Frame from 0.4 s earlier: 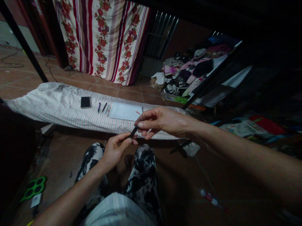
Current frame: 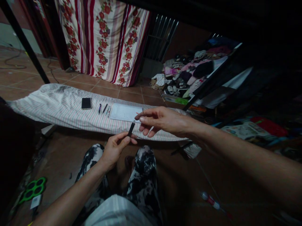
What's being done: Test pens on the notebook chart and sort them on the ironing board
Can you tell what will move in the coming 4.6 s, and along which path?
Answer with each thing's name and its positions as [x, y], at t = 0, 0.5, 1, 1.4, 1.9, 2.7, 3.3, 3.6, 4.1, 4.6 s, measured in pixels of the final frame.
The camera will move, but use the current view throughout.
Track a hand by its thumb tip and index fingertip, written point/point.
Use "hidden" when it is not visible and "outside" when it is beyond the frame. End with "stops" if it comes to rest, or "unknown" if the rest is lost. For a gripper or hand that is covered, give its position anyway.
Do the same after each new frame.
black pen: [131, 130] [119, 117] [128, 116] [128, 116] [127, 118] [130, 119] [137, 127] [139, 128] stops
rose-gold pen cap: [138, 113] [138, 113] [138, 113] [138, 113] [138, 113] [141, 112] [146, 111] [145, 114] [145, 116] [145, 116]
left hand: [132, 137]/[135, 140] [122, 120]/[125, 120] [129, 121]/[129, 119] [130, 119]/[130, 118] [129, 119]/[129, 120] [131, 123]/[132, 125] [138, 133]/[140, 135] [139, 134]/[141, 134] stops
right hand: [137, 120]/[133, 122] [145, 118]/[142, 120] [147, 118]/[147, 119] [143, 113]/[141, 114] [139, 113]/[139, 114] [148, 107]/[147, 105] [146, 106]/[143, 108] [146, 110]/[144, 112] stops

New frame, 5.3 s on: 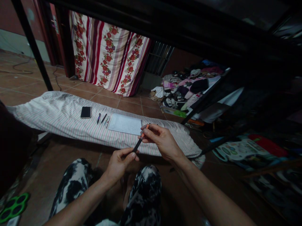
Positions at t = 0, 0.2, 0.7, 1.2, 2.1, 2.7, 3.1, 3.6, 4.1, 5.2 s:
black pen: [137, 146] [137, 146] [137, 146] [137, 147] [136, 146] [136, 144] [135, 147] [133, 156] [131, 164] [127, 163]
rose-gold pen cap: [147, 127] [147, 128] [146, 128] [146, 129] [144, 131] [143, 128] [143, 132] [140, 145] [137, 159] hidden
left hand: [137, 154]/[139, 153] [137, 154]/[139, 153] [137, 154]/[139, 158] [138, 155]/[139, 157] [136, 154]/[139, 154] [137, 151]/[138, 159] [136, 154]/[139, 159] [133, 164]/[133, 168] [127, 170]/[131, 173] [124, 170]/[127, 174]
right hand: [142, 129]/[142, 130] [143, 130]/[142, 130] [142, 131]/[141, 131] [141, 131]/[140, 132] [140, 134]/[138, 135] [138, 132]/[140, 126] [139, 135]/[139, 132] [140, 150]/[143, 151] [133, 152]/[146, 165] [125, 150]/[134, 158]

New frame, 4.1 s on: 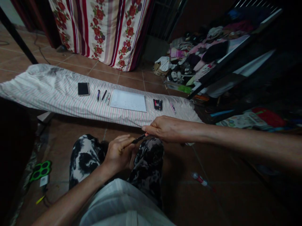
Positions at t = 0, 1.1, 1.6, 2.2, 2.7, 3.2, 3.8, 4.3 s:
black pen: [139, 139] [134, 138] [126, 136] [133, 131] [129, 131] [131, 145] [126, 137] [127, 143]
rose-gold pen cap: [147, 134] hidden hidden hidden [139, 111] hidden hidden hidden
left hand: [135, 144]/[138, 147] [131, 145]/[135, 148] [129, 141]/[130, 145] [135, 141]/[137, 144] [130, 139]/[131, 143] [126, 149]/[131, 149] [121, 142]/[125, 145] [121, 147]/[125, 143]
right hand: [140, 128]/[156, 140] [132, 126]/[142, 133] [131, 129]/[132, 130] [125, 112]/[139, 125] [129, 121]/[135, 127] [135, 143]/[150, 151] [133, 136]/[131, 134] [133, 140]/[141, 150]

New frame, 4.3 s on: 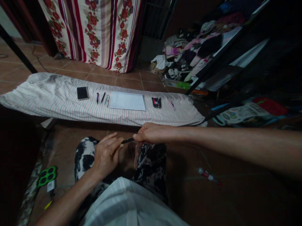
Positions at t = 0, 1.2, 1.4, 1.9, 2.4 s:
black pen: [128, 141] [133, 130] [132, 125] [137, 120] [153, 94]
rose-gold pen cap: hidden hidden [136, 111] [141, 101] [164, 87]
left hand: [122, 144]/[126, 141] [133, 136]/[133, 141] [133, 132]/[136, 136] [138, 123]/[144, 128] [133, 113]/[136, 115]
right hand: [133, 136]/[141, 146] [139, 124]/[140, 125] [135, 120]/[129, 109] [135, 117]/[138, 124] [156, 89]/[153, 94]

